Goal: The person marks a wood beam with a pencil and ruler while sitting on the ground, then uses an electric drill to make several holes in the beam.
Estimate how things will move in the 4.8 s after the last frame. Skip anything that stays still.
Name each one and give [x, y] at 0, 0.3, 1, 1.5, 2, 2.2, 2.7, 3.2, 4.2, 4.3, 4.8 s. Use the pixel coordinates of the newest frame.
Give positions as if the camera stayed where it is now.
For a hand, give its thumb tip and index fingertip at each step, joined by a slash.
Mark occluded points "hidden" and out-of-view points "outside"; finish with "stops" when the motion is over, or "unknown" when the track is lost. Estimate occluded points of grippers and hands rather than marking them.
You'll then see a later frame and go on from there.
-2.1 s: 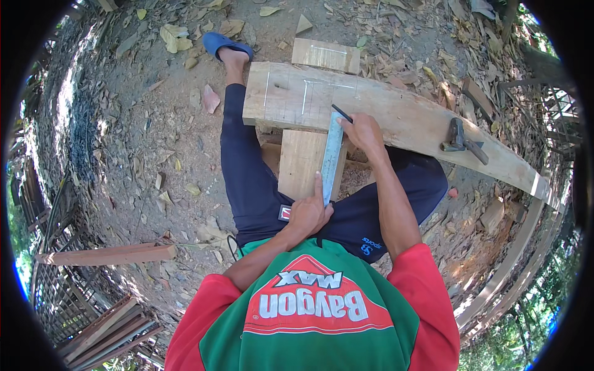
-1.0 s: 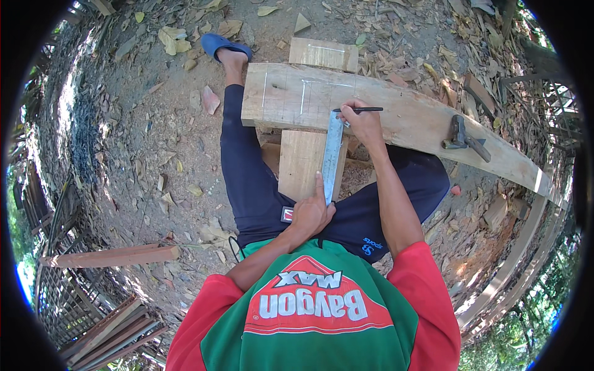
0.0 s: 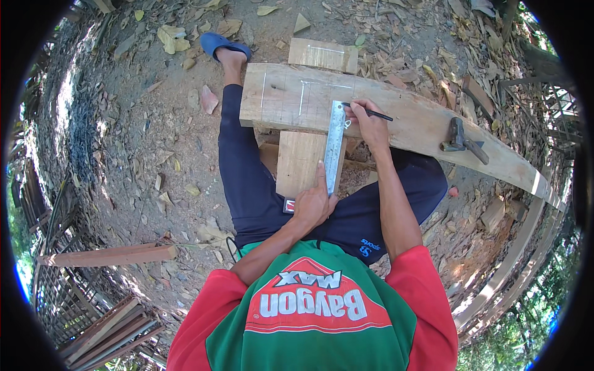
metal try square with red-labelled handle: [331, 159] [333, 156] [333, 152] [334, 152] [333, 151] [324, 152] [295, 118] stops
black pencil: [368, 111] [367, 109] [366, 107] [362, 96] [361, 90] [381, 102] [353, 138] [352, 138] [365, 111] stops
left hand: [334, 196]/[315, 164] [334, 194]/[315, 161] [336, 190]/[316, 156] [336, 190]/[316, 157] [336, 190]/[316, 156] [320, 191]/[309, 154] [278, 129]/[295, 107] [274, 126]/[294, 107] stops
right hand: [354, 103]/[351, 103] [354, 101]/[351, 101] [354, 98]/[350, 97] [348, 91]/[345, 92] [348, 87]/[345, 90] [367, 93]/[361, 91] [345, 137]/[344, 120] [345, 138]/[344, 122] [355, 108]/[350, 111] stops

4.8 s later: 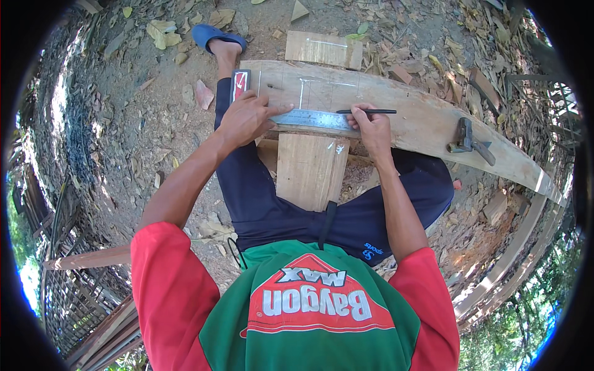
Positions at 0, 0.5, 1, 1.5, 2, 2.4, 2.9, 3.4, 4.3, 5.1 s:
metal try square with red-labelled handle: [294, 117] [294, 117] [295, 116] [294, 117] [296, 116] [295, 116] [296, 96] stops
black pencil: [367, 111] [366, 111] [366, 110] [365, 110] [337, 106] [364, 107] [385, 113] [382, 110] [373, 95] [373, 94]
left hand: [272, 125]/[290, 107] [269, 126]/[288, 107] [270, 125]/[288, 106] [271, 125]/[289, 106] [272, 124]/[291, 107] [270, 123]/[289, 105] [269, 106]/[291, 86] stops
right hand: [354, 107]/[351, 109] [354, 108]/[350, 108] [354, 106]/[350, 108] [353, 108]/[348, 108] [325, 107]/[322, 107] [352, 108]/[352, 110] [374, 108]/[370, 108] [371, 105]/[366, 105] [359, 90]/[355, 91] [360, 90]/[355, 91]

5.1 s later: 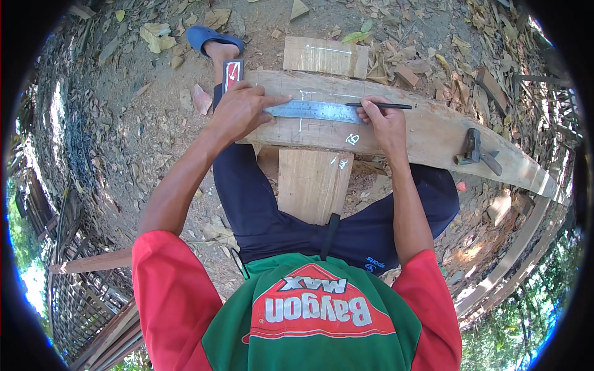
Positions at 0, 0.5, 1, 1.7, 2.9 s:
metal try square with red-labelled handle: [296, 109] [296, 109] [297, 108] [297, 108] [292, 141]
black pencil: [380, 105] [367, 99] [379, 107] [363, 101] [360, 193]
left hand: [268, 117]/[288, 97] [270, 117]/[290, 98] [269, 117]/[287, 97] [269, 117]/[288, 98] [316, 159]/[319, 163]
right hand: [366, 101]/[361, 101] [352, 95]/[348, 94] [365, 102]/[361, 101] [349, 101]/[347, 100] [350, 189]/[350, 178]

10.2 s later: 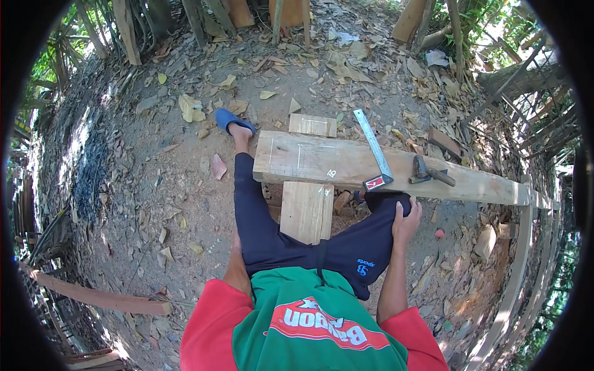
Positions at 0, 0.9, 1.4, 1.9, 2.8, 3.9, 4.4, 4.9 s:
right hand: [401, 204]/[413, 199] [399, 200]/[411, 195] [420, 222]/[434, 217] [404, 237]/[410, 235] [413, 309]/[404, 314] [470, 296]/[467, 296] [518, 297]/[515, 296] [514, 313]/[511, 314]

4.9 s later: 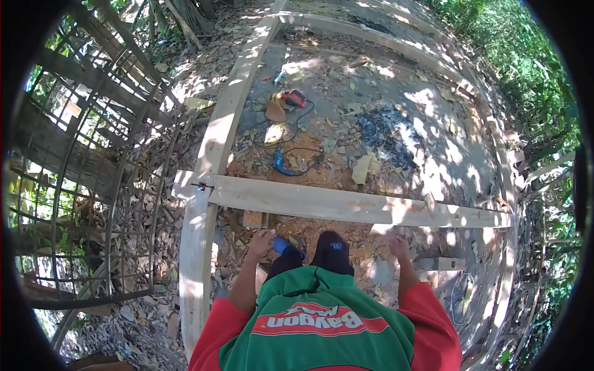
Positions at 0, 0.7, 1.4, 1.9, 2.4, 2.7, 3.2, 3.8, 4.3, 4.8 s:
blue electric drill: [281, 164] [281, 164] [281, 164] [281, 164] [281, 164] [281, 164] [281, 164] [283, 164] [314, 156] [334, 104]
red and black electric planer: [294, 98] [294, 98] [294, 98] [294, 98] [294, 98] [294, 98] [290, 97] [290, 96] [295, 95] [301, 68]
left hand: [268, 232]/[269, 236] [258, 222]/[257, 227] [293, 114]/[292, 123] [298, 118]/[296, 117] [279, 106]/[284, 111] [335, 97]/[339, 107] [294, 138]/[289, 143] [287, 158]/[275, 159] [316, 149]/[307, 154] [330, 103]/[332, 115]
right hand: [384, 239]/[384, 241] [355, 155]/[355, 157] [360, 151]/[361, 150] [351, 103]/[352, 103] [308, 65]/[311, 67] [300, 81]/[303, 81] [292, 95]/[293, 95] [293, 91]/[294, 92] [297, 91]/[298, 91] [289, 62]/[295, 66]

